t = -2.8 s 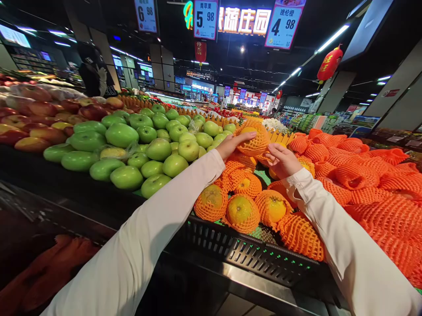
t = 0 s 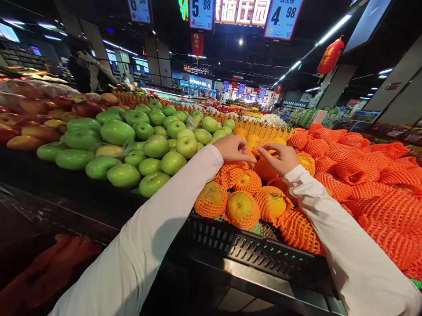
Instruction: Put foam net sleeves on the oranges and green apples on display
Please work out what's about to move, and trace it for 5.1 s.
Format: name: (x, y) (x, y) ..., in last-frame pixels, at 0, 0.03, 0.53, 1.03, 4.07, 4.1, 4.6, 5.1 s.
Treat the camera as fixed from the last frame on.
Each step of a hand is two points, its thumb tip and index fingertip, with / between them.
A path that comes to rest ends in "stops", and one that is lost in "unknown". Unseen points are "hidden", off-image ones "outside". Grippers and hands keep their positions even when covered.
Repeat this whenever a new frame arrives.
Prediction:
orange foam net sleeve: (247, 162) (247, 161) (253, 161) (264, 149) (235, 126) (234, 125) (234, 124) (244, 133)
orange: hidden hidden hidden hidden (267, 157) (264, 160) (262, 164) (261, 164)
orange foam net sleeve: hidden hidden hidden hidden (269, 135) (263, 141) (285, 148) hidden
left hand: (251, 165)/(243, 159) (250, 168)/(242, 160) (265, 137)/(255, 135) (253, 130)/(255, 133) (243, 139)/(232, 115) (242, 139)/(231, 115) (240, 133)/(228, 111) (245, 142)/(242, 115)
right hand: (258, 148)/(258, 153) (258, 147)/(258, 153) (256, 149)/(257, 149) (272, 137)/(268, 143) (262, 165)/(269, 135) (261, 167)/(266, 140) (284, 153)/(289, 148) (259, 157)/(270, 163)

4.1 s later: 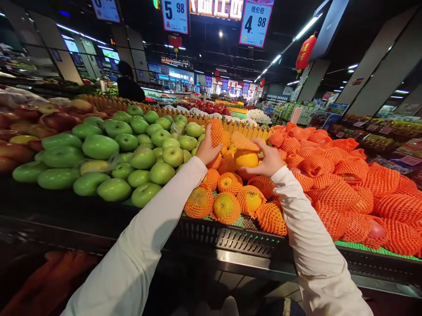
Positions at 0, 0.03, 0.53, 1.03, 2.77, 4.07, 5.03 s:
orange foam net sleeve: (216, 133) (215, 133) (215, 132) (225, 140) (248, 166) (249, 167) (248, 173)
orange: (246, 160) (243, 163) (242, 165) (242, 165) (249, 178) (249, 178) (249, 174)
orange foam net sleeve: (245, 142) (241, 147) (261, 151) hidden hidden hidden hidden
left hand: (224, 146)/(213, 123) (224, 145)/(212, 123) (221, 140)/(209, 120) (226, 148)/(222, 124) (243, 165)/(252, 148) (238, 173)/(238, 167) (240, 173)/(240, 169)
right hand: (241, 169)/(245, 142) (240, 170)/(244, 146) (260, 155)/(264, 151) (239, 161)/(249, 164) (251, 155)/(242, 152) (256, 167)/(257, 161) (257, 186)/(245, 164)

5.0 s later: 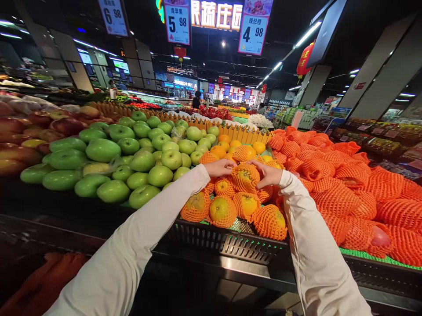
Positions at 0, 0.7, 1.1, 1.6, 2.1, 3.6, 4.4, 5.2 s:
orange foam net sleeve: (245, 176) (244, 175) (249, 154) (247, 154) (245, 153) (234, 157) (215, 143) (216, 145)
orange: (245, 177) (244, 175) (252, 152) (251, 151) (245, 153) (234, 157) (215, 143) (217, 145)
left hand: (237, 176)/(238, 172) (236, 172)/(228, 172) (234, 143)/(232, 148) (238, 150)/(234, 153) (231, 143)/(230, 146) (231, 169)/(235, 142) (215, 142)/(204, 138) (215, 142)/(206, 139)
right hand: (254, 189)/(242, 167) (248, 187)/(240, 165) (254, 157)/(248, 158) (253, 153)/(248, 152) (239, 162)/(253, 146) (246, 152)/(248, 155) (283, 147)/(288, 150) (266, 179)/(267, 165)

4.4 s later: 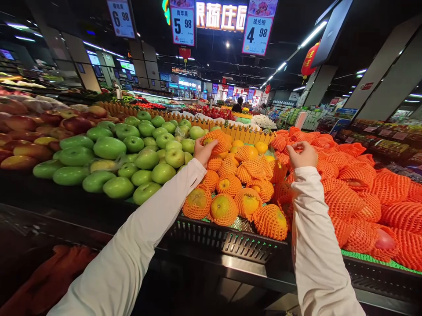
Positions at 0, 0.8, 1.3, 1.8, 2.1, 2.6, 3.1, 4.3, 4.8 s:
orange foam net sleeve: (217, 142) (219, 144) (218, 145) (218, 146) (215, 141) (279, 138) (267, 150) hidden hidden
orange: (217, 142) (219, 144) (218, 145) (218, 146) (215, 141) (279, 138) (267, 150) hidden hidden
orange foam net sleeve: (255, 169) (255, 169) (255, 169) (280, 156) (304, 144) (303, 151) (297, 149) (299, 149) (301, 152)
yellowish orange: (268, 161) (268, 161) (268, 161) (268, 161) (268, 161) (268, 161) (268, 161) (268, 170) (273, 147)
left hand: (217, 141)/(207, 138) (217, 142)/(208, 139) (219, 141)/(210, 139) (219, 143)/(210, 139) (216, 141)/(206, 134) (270, 148)/(285, 128) (264, 156)/(270, 143) (264, 175)/(264, 167) (265, 158)/(268, 142)
right hand: (286, 147)/(290, 150) (268, 179)/(269, 165) (274, 173)/(284, 159) unknown

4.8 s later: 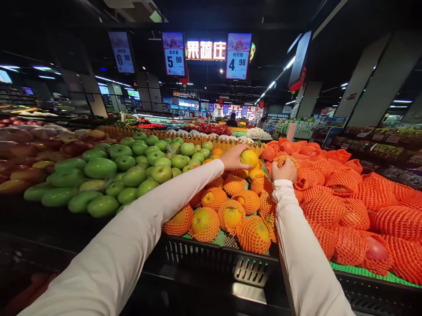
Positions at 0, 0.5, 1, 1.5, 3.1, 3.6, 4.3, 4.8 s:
orange foam net sleeve: (284, 162) (285, 162) (242, 160) (239, 158) (237, 181) (235, 184) (230, 187) (230, 187)
yellowish orange: (249, 159) (231, 185) (227, 189) stops
left hand: (249, 169)/(251, 153) (236, 196)/(243, 184) (235, 172)/(237, 171) (231, 157)/(227, 157) (235, 177)/(223, 180) (227, 188)/(224, 185) (227, 184)/(225, 184) (231, 185)/(223, 181)
right hand: (277, 163)/(279, 163) (277, 163)/(280, 164) (242, 158)/(246, 159) (234, 161)/(237, 159) (236, 174)/(240, 181) (248, 185)/(242, 182) (233, 192)/(239, 187) (232, 178)/(236, 179)

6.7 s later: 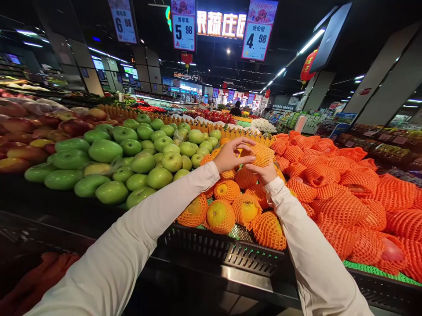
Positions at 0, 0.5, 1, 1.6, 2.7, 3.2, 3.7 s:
orange foam net sleeve: (259, 157) (280, 159) (295, 160) (292, 158) (291, 153) (291, 154) (295, 156)
yellowish orange: (259, 157) (279, 159) (293, 160) (290, 158) (290, 153) (290, 154) (294, 156)
orange: hidden hidden hidden (262, 165) (266, 149) (257, 149) (263, 163)
left hand: (255, 159)/(254, 147) (252, 150)/(254, 146) (271, 151)/(268, 152) (264, 173)/(260, 158) (268, 158)/(267, 136) (261, 145)/(247, 139) (266, 167)/(258, 159)

